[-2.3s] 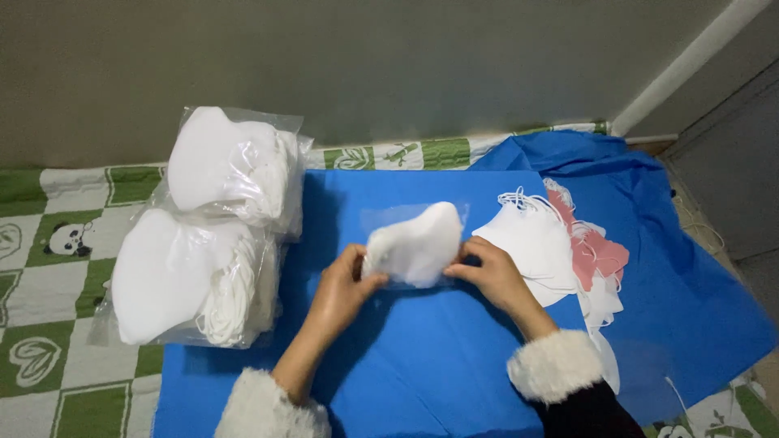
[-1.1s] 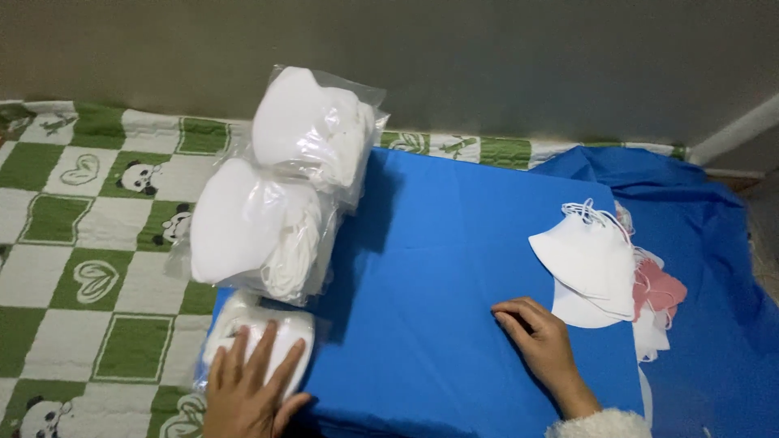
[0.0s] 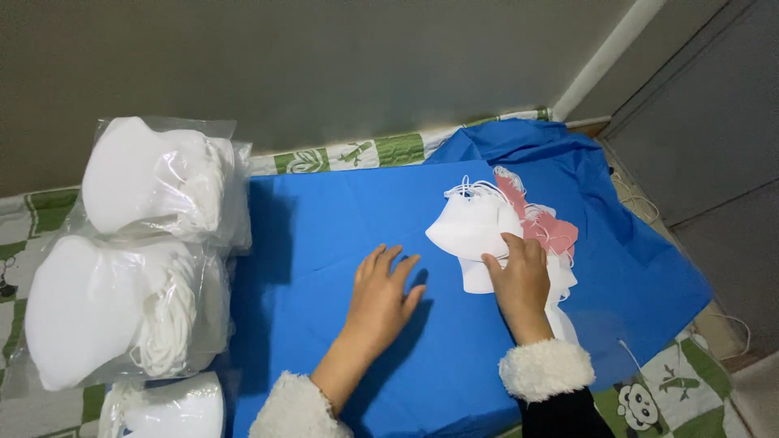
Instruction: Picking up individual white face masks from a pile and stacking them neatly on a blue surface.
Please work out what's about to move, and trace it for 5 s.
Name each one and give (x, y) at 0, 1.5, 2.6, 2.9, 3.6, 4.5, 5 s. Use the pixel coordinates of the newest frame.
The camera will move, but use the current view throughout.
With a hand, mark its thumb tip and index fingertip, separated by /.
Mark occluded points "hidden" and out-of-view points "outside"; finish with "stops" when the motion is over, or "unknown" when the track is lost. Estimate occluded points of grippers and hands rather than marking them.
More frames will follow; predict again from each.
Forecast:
white face mask: (470, 227) (478, 230) (371, 253) (375, 241) (380, 239) (380, 239) hidden
white face mask: hidden hidden (482, 229) (482, 229) (479, 229) (439, 258) (382, 241)
left hand: (420, 292)/(416, 257) (404, 278)/(406, 260) (355, 249)/(343, 244) (325, 244)/(324, 229) (354, 250)/(351, 231) (368, 259)/(364, 213) (333, 244)/(330, 232)
right hand: (487, 256)/(507, 237) (489, 256)/(507, 253) (397, 261)/(399, 229) (400, 246)/(393, 233) (466, 260)/(474, 238) (465, 287)/(461, 274) (414, 249)/(409, 229)

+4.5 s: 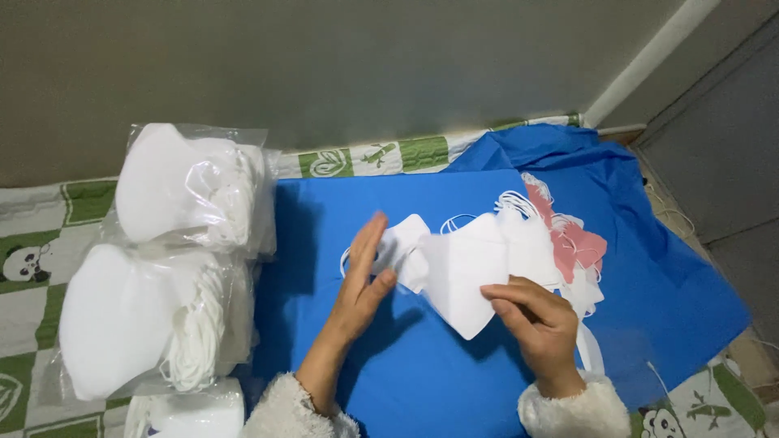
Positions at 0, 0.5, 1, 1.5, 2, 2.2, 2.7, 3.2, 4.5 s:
white face mask: (465, 274) (404, 252) (395, 250) (396, 249) (399, 251) (399, 251) (399, 251) (399, 251) hidden
white face mask: hidden hidden (512, 243) (512, 243) (509, 244) (510, 245) (450, 318) (428, 314) (394, 248)
left hand: (393, 274)/(387, 223) (354, 253)/(351, 240) (343, 257)/(343, 241) (342, 260)/(342, 245) (353, 251)/(346, 233) (355, 252)/(349, 232) (424, 302)/(417, 281) (385, 296)/(382, 295) (343, 255)/(344, 241)
right hand: (492, 305)/(488, 291) (438, 261)/(433, 239) (423, 254)/(422, 234) (429, 256)/(425, 236) (504, 266)/(539, 248) (510, 268)/(532, 256) (476, 296)/(473, 274) (447, 298)/(453, 274) (419, 244)/(420, 231)

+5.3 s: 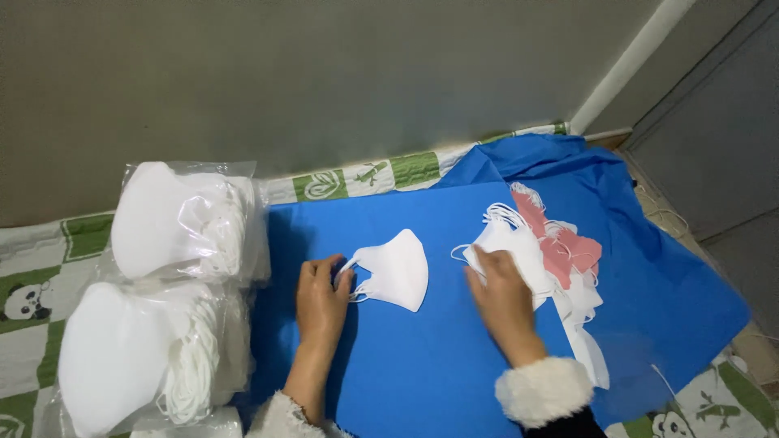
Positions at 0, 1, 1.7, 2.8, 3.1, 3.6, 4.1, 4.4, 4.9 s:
white face mask: (511, 253) (509, 252) (439, 304) (396, 271) stops
white face mask: hidden hidden (515, 261) (515, 261) (515, 261) (507, 256) (510, 258) (509, 259) (480, 282)
left hand: (349, 275)/(341, 261) (348, 276)/(342, 261) (407, 324)/(411, 282) (348, 283)/(348, 262) (340, 280)/(343, 265) (350, 276)/(342, 256) (351, 277)/(345, 259) (353, 277)/(347, 260) (392, 293)/(385, 251)
right hand: (464, 268)/(473, 247) (505, 269)/(504, 265) (481, 312)/(477, 298) (420, 276)/(419, 258) (418, 278)/(418, 261) (488, 281)/(502, 259) (504, 278)/(509, 266) (521, 277)/(517, 266) (524, 318)/(508, 296)

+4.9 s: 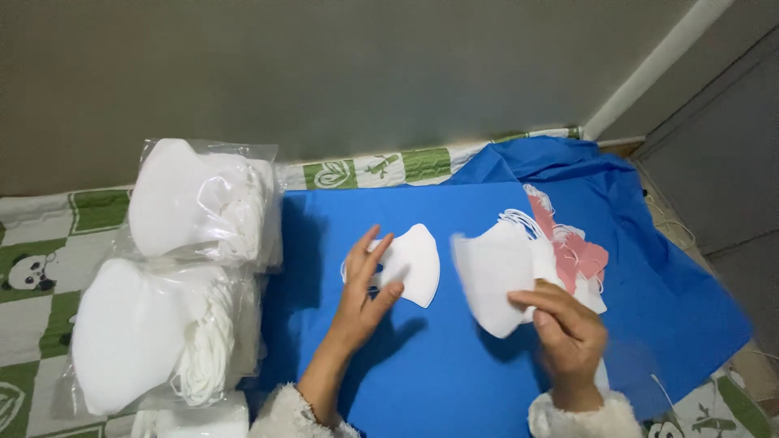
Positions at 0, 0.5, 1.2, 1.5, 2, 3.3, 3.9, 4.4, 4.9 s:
white face mask: (495, 279) (411, 263) (405, 265) (410, 261) (410, 261) (410, 261) hidden hidden hidden
white face mask: hidden (524, 262) (524, 262) (524, 262) (523, 258) (455, 281) (408, 264) (408, 263) (423, 257)
left hand: (401, 286)/(395, 243) (362, 262)/(358, 250) (354, 270)/(353, 254) (359, 268)/(350, 250) (360, 264)/(349, 247) (413, 305)/(416, 278) (354, 266)/(352, 253) (350, 269)/(355, 256) (364, 265)/(353, 245)
right hand: (532, 318)/(517, 294) (446, 273)/(441, 252) (431, 272)/(430, 255) (443, 275)/(445, 253) (512, 289)/(520, 270) (492, 293)/(492, 278) (435, 261)/(433, 245) (433, 267)/(430, 250) (466, 270)/(471, 246)

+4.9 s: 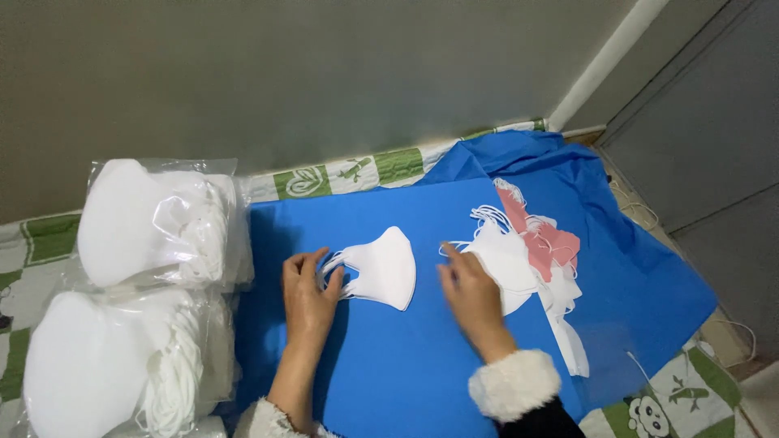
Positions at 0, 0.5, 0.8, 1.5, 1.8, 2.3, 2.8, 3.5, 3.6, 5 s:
white face mask: (500, 254) (494, 250) (495, 251) (477, 264) (412, 282) (383, 263) stops
white face mask: hidden hidden hidden hidden hidden (499, 257) (499, 257) (499, 257) (499, 257) (502, 241)
left hand: (340, 272)/(327, 252) (343, 271)/(326, 249) (344, 271)/(328, 250) (356, 272)/(342, 247) (381, 296)/(379, 254) (330, 269)/(329, 256) (329, 281)/(331, 258) (338, 280)/(329, 253) (339, 279)/(329, 253) (349, 269)/(332, 246)
right hand: (442, 268)/(445, 243) (480, 272)/(488, 259) (482, 271)/(489, 259) (499, 283)/(492, 269) (446, 299)/(434, 289) (411, 271)/(406, 247) (406, 275)/(404, 254) (413, 275)/(411, 251) (436, 276)/(439, 252) (532, 249)/(526, 243)

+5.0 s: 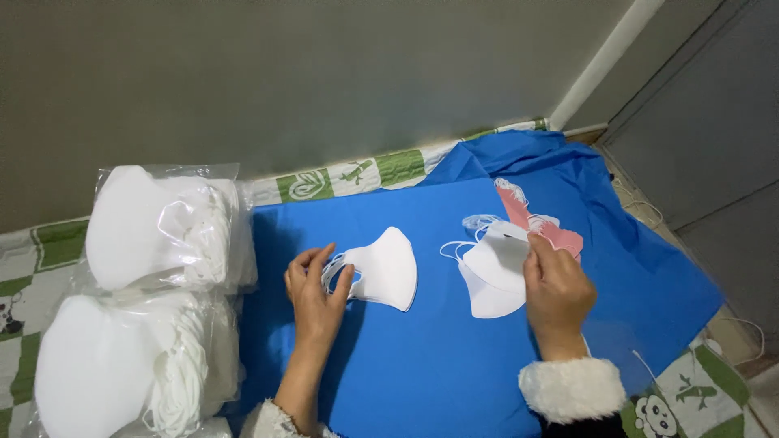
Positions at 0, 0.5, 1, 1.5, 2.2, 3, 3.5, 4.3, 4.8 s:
white face mask: (505, 240) (417, 282) (379, 265) (378, 266) (386, 266) (386, 266) (386, 266) (386, 266) hidden
white face mask: hidden (503, 260) (503, 260) (503, 260) (500, 256) (501, 251) (487, 269) (434, 301) (386, 267)
left hand: (352, 270)/(335, 248) (388, 309)/(389, 275) (331, 273)/(330, 260) (329, 283)/(329, 259) (339, 277)/(325, 252) (340, 276)/(325, 254) (373, 286)/(357, 242) (394, 339)/(404, 308) (333, 274)/(328, 261)
right hand: (535, 248)/(529, 241) (457, 296)/(452, 283) (414, 262)/(407, 245) (412, 269)/(406, 250) (493, 289)/(501, 268) (514, 267)/(515, 264) (516, 285)/(513, 271) (468, 292)/(463, 266) (412, 263)/(406, 242)

